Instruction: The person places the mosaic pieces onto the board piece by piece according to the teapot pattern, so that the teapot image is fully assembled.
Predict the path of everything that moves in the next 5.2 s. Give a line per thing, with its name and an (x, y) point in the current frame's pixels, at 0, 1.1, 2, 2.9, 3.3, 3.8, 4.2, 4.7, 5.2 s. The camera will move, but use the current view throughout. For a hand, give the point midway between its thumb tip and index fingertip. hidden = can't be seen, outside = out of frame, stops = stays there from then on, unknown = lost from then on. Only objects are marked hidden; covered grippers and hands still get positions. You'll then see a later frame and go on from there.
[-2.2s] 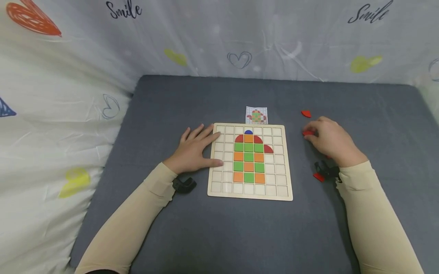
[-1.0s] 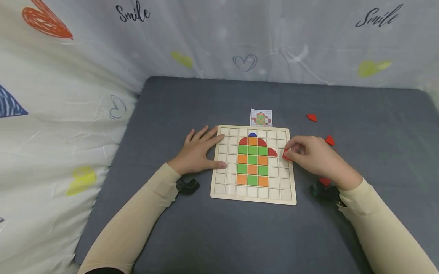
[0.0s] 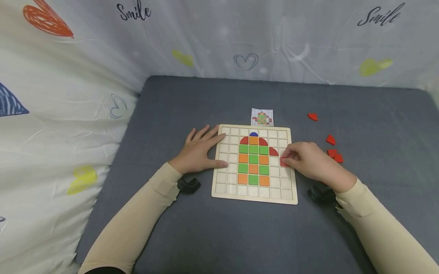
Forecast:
red quarter-circle mosaic piece: (331, 140) hidden (332, 138) (325, 142) (310, 149) (296, 156) (289, 161) (285, 170) (284, 170)
right hand: (280, 162) (301, 148) (326, 137) (320, 143) (311, 147) (299, 155) (291, 161) (288, 171) (286, 172)

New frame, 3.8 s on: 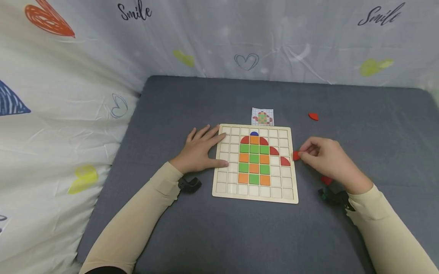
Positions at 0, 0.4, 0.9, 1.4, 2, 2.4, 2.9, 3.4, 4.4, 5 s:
red quarter-circle mosaic piece: (296, 155) (289, 160) (286, 170) stops
red quarter-circle mosaic piece: (331, 154) (331, 154) (331, 154) (331, 154) (331, 154) (331, 154) (331, 154) (323, 154) (288, 163) (276, 179)
right hand: (299, 155) (292, 161) (288, 170) (286, 172) (298, 163) (319, 153) (327, 153) (319, 158) (289, 167) (275, 181)

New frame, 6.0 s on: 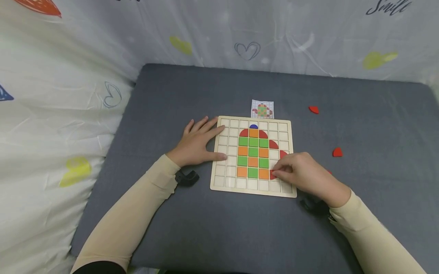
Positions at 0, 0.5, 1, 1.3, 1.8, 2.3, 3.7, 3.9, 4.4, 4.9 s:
red quarter-circle mosaic piece: (325, 176) (325, 176) (325, 176) (325, 176) (325, 174) (316, 170) (261, 141) (256, 142) (240, 143) (232, 149)
right hand: (271, 175) (274, 171) (294, 162) (306, 163) (320, 177) (312, 174) (259, 148) (253, 147) (237, 147) (230, 149)

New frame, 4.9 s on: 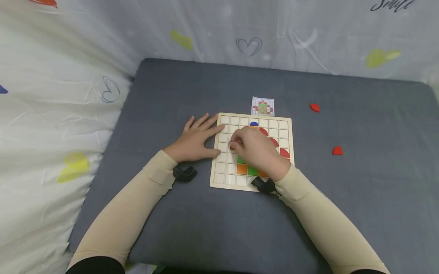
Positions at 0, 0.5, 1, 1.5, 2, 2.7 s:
right hand: (230, 147) (227, 148) (228, 148) (228, 150) (230, 146) (275, 113)

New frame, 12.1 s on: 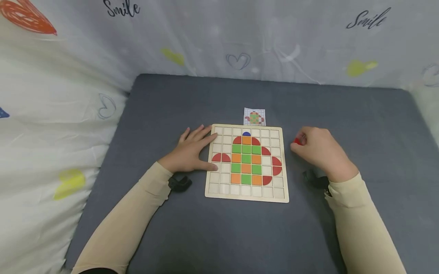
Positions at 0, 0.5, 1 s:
red quarter-circle mosaic piece: (298, 142) (245, 157) hidden
right hand: (294, 145) (243, 158) unknown

